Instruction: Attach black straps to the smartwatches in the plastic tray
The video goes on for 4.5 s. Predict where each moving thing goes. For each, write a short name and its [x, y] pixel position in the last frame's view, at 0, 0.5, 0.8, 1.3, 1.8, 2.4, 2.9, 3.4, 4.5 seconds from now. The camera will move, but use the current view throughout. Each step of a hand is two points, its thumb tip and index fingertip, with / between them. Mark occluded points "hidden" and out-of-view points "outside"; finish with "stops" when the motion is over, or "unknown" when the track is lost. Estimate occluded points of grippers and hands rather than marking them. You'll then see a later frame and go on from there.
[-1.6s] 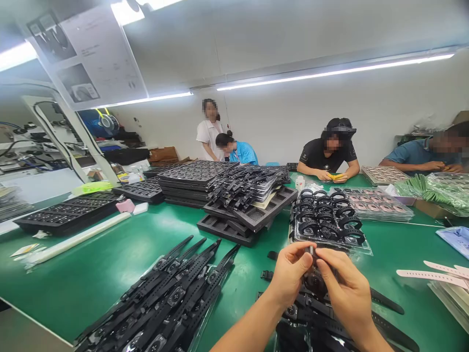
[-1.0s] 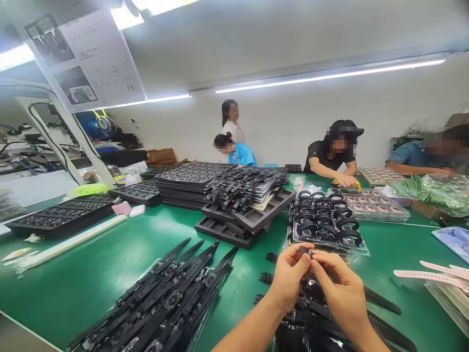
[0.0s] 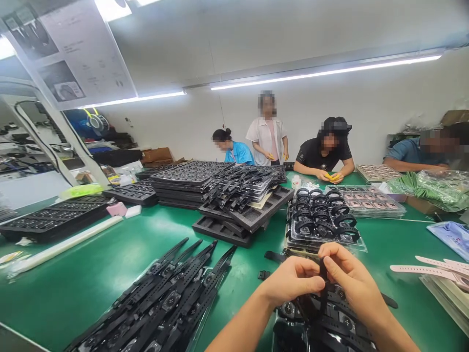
black smartwatch with strap: [314, 293] [315, 275] [316, 272] [313, 272] [319, 279] [320, 281] [309, 279] [318, 287] [321, 296]
left hand: [330, 286]/[319, 292] [318, 270]/[320, 284] [316, 266]/[325, 278] [316, 276]/[322, 281] [312, 288]/[321, 277] [313, 288]/[320, 289] [310, 278]/[307, 277] [320, 298]/[316, 278] [320, 298]/[320, 287]
right hand: [324, 256]/[321, 261] [314, 254]/[313, 259] [316, 247]/[317, 258] [312, 251]/[311, 260] [324, 272]/[320, 284] [320, 280]/[318, 295] [315, 292]/[307, 271] [319, 285]/[317, 284] [327, 285]/[322, 269]

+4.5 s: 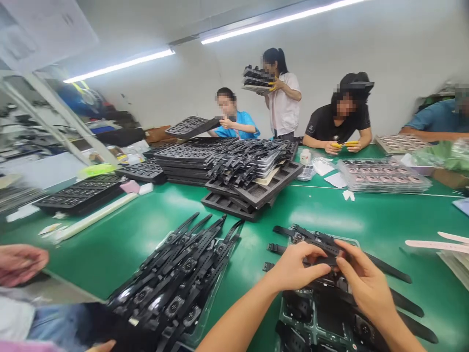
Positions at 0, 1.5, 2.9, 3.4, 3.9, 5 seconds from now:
left hand: [328, 270]/[328, 260] [319, 261]/[322, 250] [329, 270]/[325, 254] [331, 273]/[327, 255] [329, 270]/[326, 254] [323, 264]/[324, 249]
right hand: [335, 259]/[331, 243] [329, 265]/[326, 267] unknown

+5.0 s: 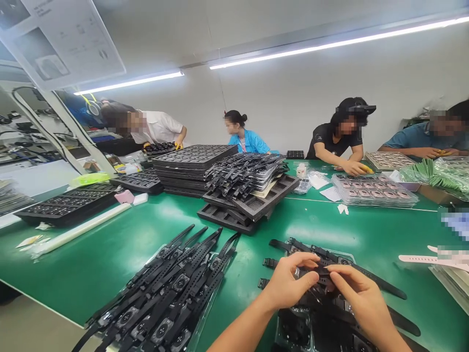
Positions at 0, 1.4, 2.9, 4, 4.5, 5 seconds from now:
black smartwatch with strap: [321, 278] [323, 290] [323, 332] hidden [325, 330] [325, 330]
black smartwatch with strap: hidden hidden hidden [357, 321] [358, 279] [298, 256]
left hand: [320, 279]/[321, 263] [321, 288]/[318, 283] [304, 263]/[311, 263] [313, 260]/[318, 261] [309, 259]/[313, 255] [291, 238]/[294, 234]
right hand: [330, 274]/[324, 273] [329, 284]/[327, 280] [330, 338]/[317, 326] [355, 351]/[363, 326] [345, 269]/[353, 270] [322, 290]/[317, 265]

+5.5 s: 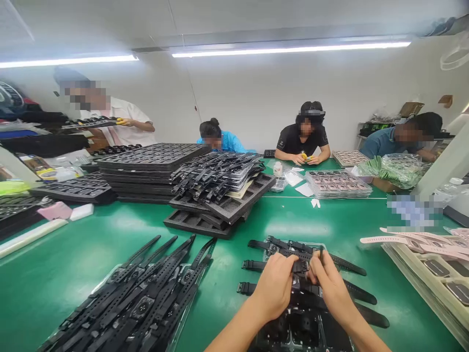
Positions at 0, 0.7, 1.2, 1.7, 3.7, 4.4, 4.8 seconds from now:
black smartwatch with strap: [302, 264] [304, 272] [307, 268] [300, 277] [307, 299] [319, 295] [317, 301]
left hand: [290, 276]/[302, 265] [304, 278]/[306, 269] [302, 278]/[304, 269] [289, 255]/[296, 252] [311, 295]/[315, 289] [320, 292]/[327, 309] [320, 291]/[328, 308]

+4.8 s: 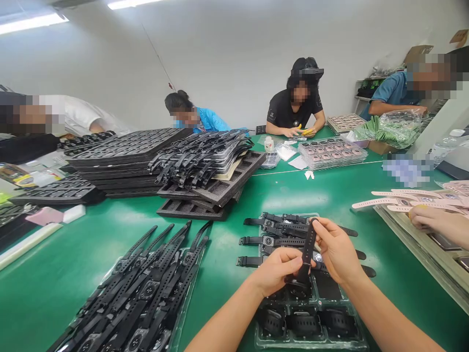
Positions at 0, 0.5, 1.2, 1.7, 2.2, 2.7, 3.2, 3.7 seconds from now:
black smartwatch with strap: [303, 268] [304, 260] [296, 240] [290, 247] [285, 246] [290, 246] [293, 250] [296, 248]
left hand: [305, 260]/[315, 272] [305, 256]/[312, 265] [286, 249]/[298, 239] [285, 241]/[290, 241] [280, 238]/[284, 238] [293, 250]/[290, 236] [291, 248]/[292, 238] [290, 245]/[290, 235]
right hand: [313, 221]/[310, 222] [313, 221]/[308, 221] [297, 233]/[298, 246] [291, 246]/[285, 235] [291, 251]/[286, 236] [294, 245]/[290, 238] [300, 241]/[297, 221] [307, 235]/[299, 236]

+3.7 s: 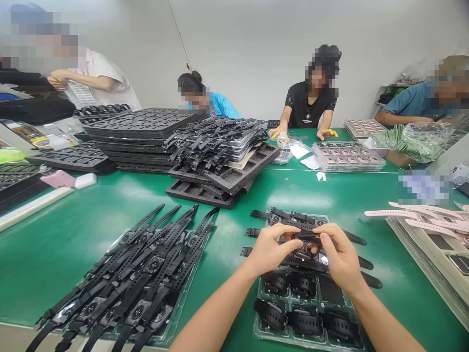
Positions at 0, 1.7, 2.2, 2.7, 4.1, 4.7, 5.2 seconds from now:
black smartwatch with strap: [308, 246] [309, 238] [309, 238] [311, 242] [296, 260] [299, 258] [333, 289]
left hand: [301, 243]/[302, 233] [298, 234]/[293, 226] [298, 236]/[293, 228] [300, 239]/[301, 231] [294, 247]/[301, 248] [296, 247]/[301, 247] [279, 230]/[286, 228]
right hand: [321, 236]/[313, 235] [304, 231]/[301, 232] [307, 231]/[305, 232] [311, 230]/[302, 226] [300, 252]/[294, 243] [306, 253]/[297, 240] [331, 289]/[321, 280]

